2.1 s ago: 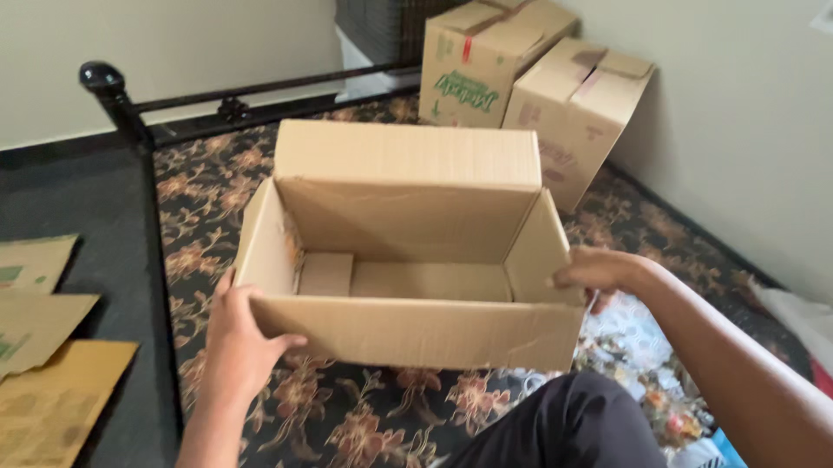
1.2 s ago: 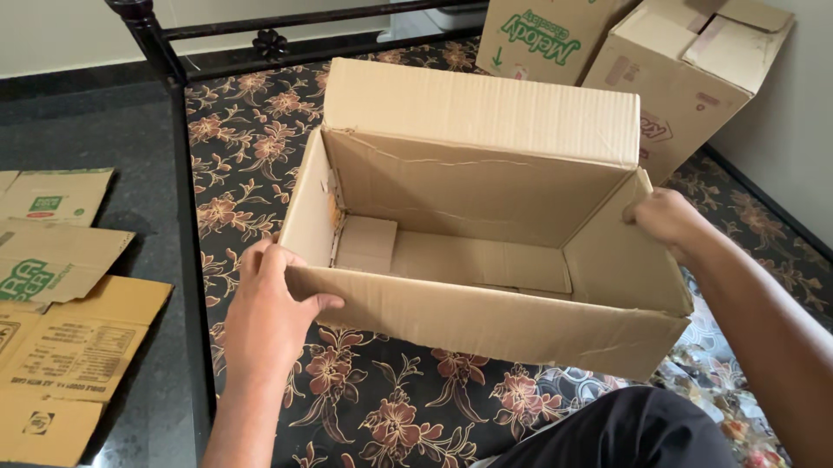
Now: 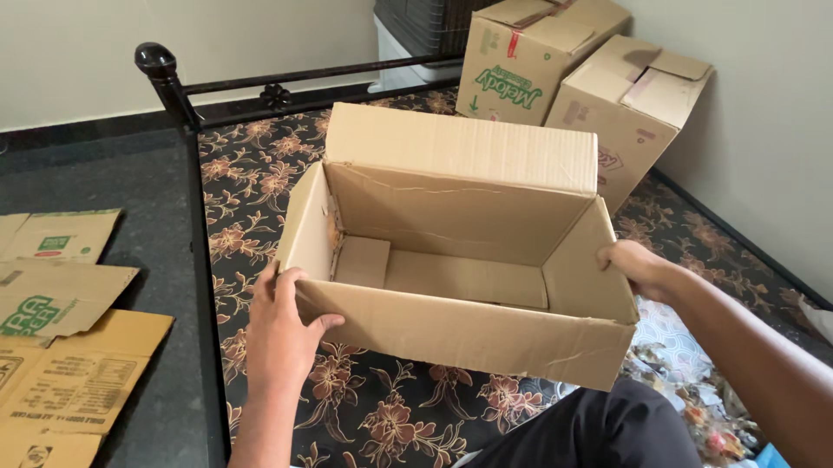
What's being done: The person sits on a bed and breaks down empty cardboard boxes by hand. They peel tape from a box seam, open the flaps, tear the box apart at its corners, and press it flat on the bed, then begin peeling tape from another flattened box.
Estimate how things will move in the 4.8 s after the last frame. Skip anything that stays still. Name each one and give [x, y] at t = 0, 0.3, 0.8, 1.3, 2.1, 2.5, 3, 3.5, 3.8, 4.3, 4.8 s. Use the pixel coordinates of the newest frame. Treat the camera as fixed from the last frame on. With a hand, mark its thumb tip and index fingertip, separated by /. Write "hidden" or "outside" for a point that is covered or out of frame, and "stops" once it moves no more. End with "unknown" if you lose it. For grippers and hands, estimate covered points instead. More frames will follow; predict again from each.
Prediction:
brown Good Day cardboard box with orange print: [453, 254] [450, 254] [455, 253] [448, 228] [500, 193] [412, 251] [406, 245] [389, 265] [379, 274] [405, 285] [425, 304]
left hand: [342, 318]/[299, 271] [340, 315]/[296, 272] [339, 308]/[293, 258] [356, 294]/[335, 266] [275, 273]/[279, 267] [367, 289]/[350, 258] [426, 321]/[410, 279] [446, 352]/[422, 318] [492, 383]/[462, 314] [518, 386]/[518, 337] [252, 285]/[243, 267]
right hand: [600, 266]/[595, 267] [597, 267]/[589, 269] [604, 273]/[587, 260] [592, 236]/[582, 242] [518, 290]/[530, 269] [457, 418]/[456, 399] [464, 216]/[488, 160] [472, 260]/[475, 216] [484, 228]/[483, 207] [470, 215]/[482, 186] [481, 224]/[487, 193]

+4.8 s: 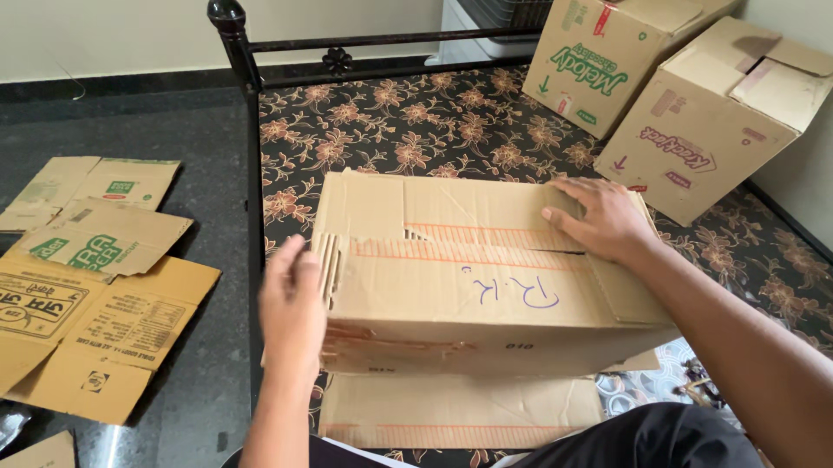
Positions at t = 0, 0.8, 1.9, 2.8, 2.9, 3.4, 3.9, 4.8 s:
left hand: [312, 250]/[302, 231] [365, 266]/[333, 236] [412, 242]/[349, 193] [423, 249]/[355, 192] [412, 250]/[356, 188] [419, 240]/[356, 186] [412, 224]/[362, 202] [408, 225]/[357, 194]
right hand: [549, 216]/[558, 183] [541, 265]/[557, 199] [537, 267]/[542, 219] [534, 267]/[536, 213] [518, 261]/[532, 194] [518, 252]/[527, 191] stops

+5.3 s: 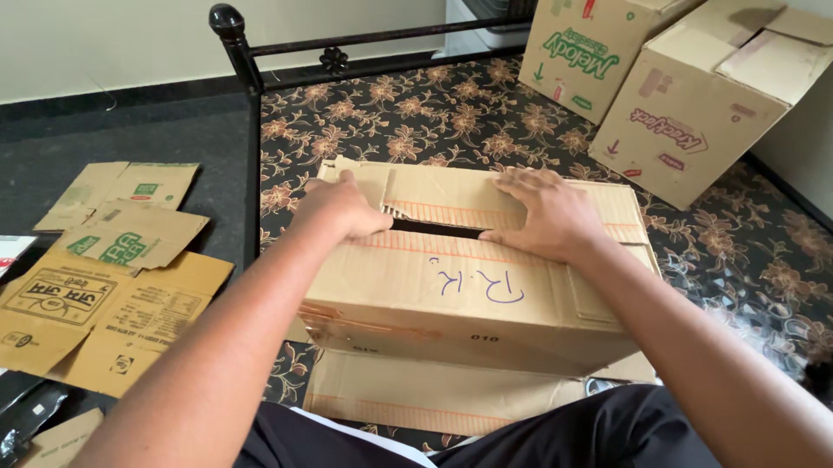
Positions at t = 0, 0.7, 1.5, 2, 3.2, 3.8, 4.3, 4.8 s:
brown Good Day cardboard box with orange print: [475, 289] [473, 286] [475, 285] [475, 284] [473, 288] [444, 287] [412, 272] [424, 276]
left hand: [386, 225]/[339, 173] [368, 219]/[338, 211] [333, 200]/[325, 199] [301, 198]/[304, 191] [341, 227]/[301, 189] [426, 252]/[427, 179] [504, 253]/[522, 183] [500, 231]/[513, 177]
right hand: [487, 239]/[499, 175] [378, 286]/[406, 220] [382, 289]/[408, 214] [387, 287]/[410, 218] [410, 261]/[419, 257] [549, 269]/[622, 226] [537, 272]/[641, 206] [592, 256]/[645, 206]

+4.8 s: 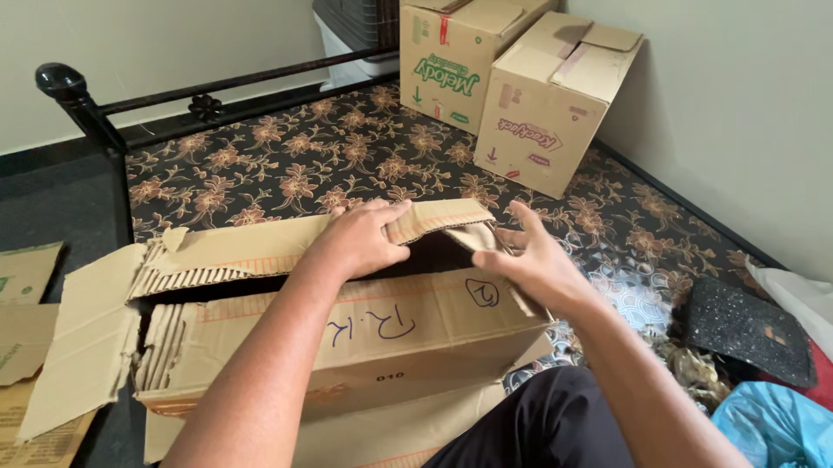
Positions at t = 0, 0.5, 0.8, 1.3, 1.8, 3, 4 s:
brown Good Day cardboard box with orange print: [336, 316] [341, 315] [327, 317] [331, 321] [344, 313] [327, 329] [355, 297]
left hand: [402, 254]/[404, 199] [399, 242]/[408, 200] [409, 274]/[411, 208] [409, 281]/[406, 209] [332, 376]/[274, 340] [280, 423]/[259, 399] [328, 366]/[310, 346]
right hand: [483, 261]/[520, 206] [562, 213]/[530, 218] [547, 273]/[533, 282] [534, 329]/[531, 326] [489, 311]/[494, 309] [462, 371]/[460, 345] [391, 299]/[402, 239]

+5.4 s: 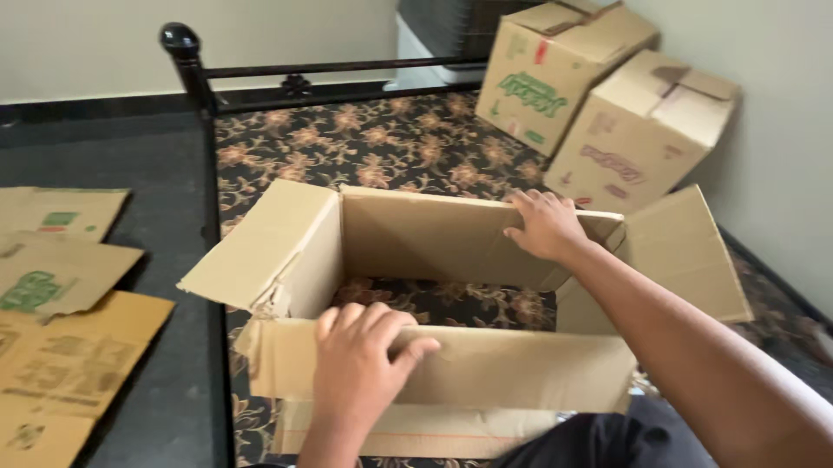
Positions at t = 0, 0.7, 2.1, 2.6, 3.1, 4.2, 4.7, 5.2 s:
brown Good Day cardboard box with orange print: [456, 299] [469, 291] [449, 213] [434, 249] [471, 247] [518, 263] [430, 248] [392, 248]
left hand: [432, 345]/[407, 331] [325, 292]/[294, 288] [304, 292]/[311, 298] [315, 292]/[329, 302] [345, 308]/[340, 306] [362, 354]/[373, 341] [240, 351]/[253, 288] [271, 288]/[220, 250]
right hand: [507, 235]/[511, 201] [597, 243]/[619, 212] [616, 244]/[600, 234] [562, 325]/[559, 302] [631, 325]/[616, 275] [691, 339]/[676, 306] [619, 303]/[598, 279] [544, 264]/[536, 267]

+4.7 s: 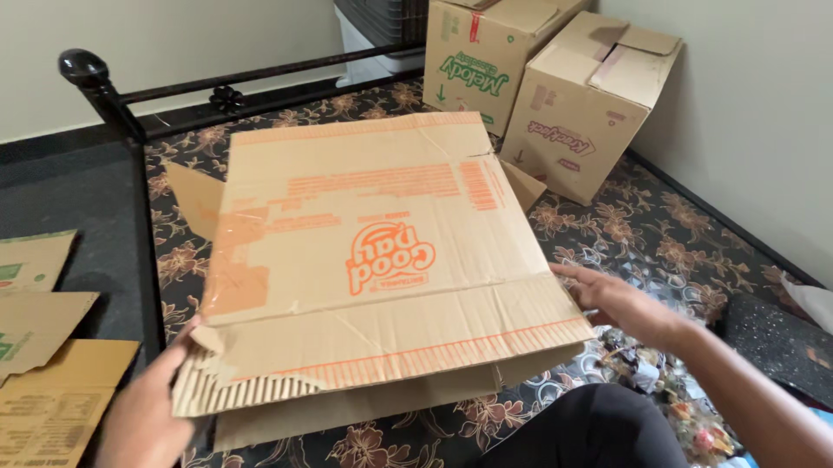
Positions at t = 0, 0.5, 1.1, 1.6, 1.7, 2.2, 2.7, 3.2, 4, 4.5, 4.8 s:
brown Good Day cardboard box with orange print: [371, 260] [331, 266] [398, 307] [388, 306] [380, 302] [357, 269] [293, 290] [292, 299] [292, 289] [354, 289] [370, 297]
left hand: [182, 400]/[188, 330] [201, 330]/[143, 297] [344, 366]/[308, 317] [340, 370]/[308, 316] [333, 370]/[305, 315] [284, 337]/[277, 308] [353, 354]/[339, 311] [407, 385]/[388, 338] [404, 385]/[390, 345] [408, 387]/[382, 342] [400, 400]/[389, 355]
right hand: [573, 290]/[554, 264] [493, 259]/[491, 260] [546, 303]/[554, 311] [526, 310]/[547, 313] [516, 306]/[540, 304] [481, 315]/[495, 314] [373, 458]/[382, 445] [431, 336]/[429, 312] [419, 301]/[437, 261] [447, 329]/[474, 293] [403, 358]/[404, 315]

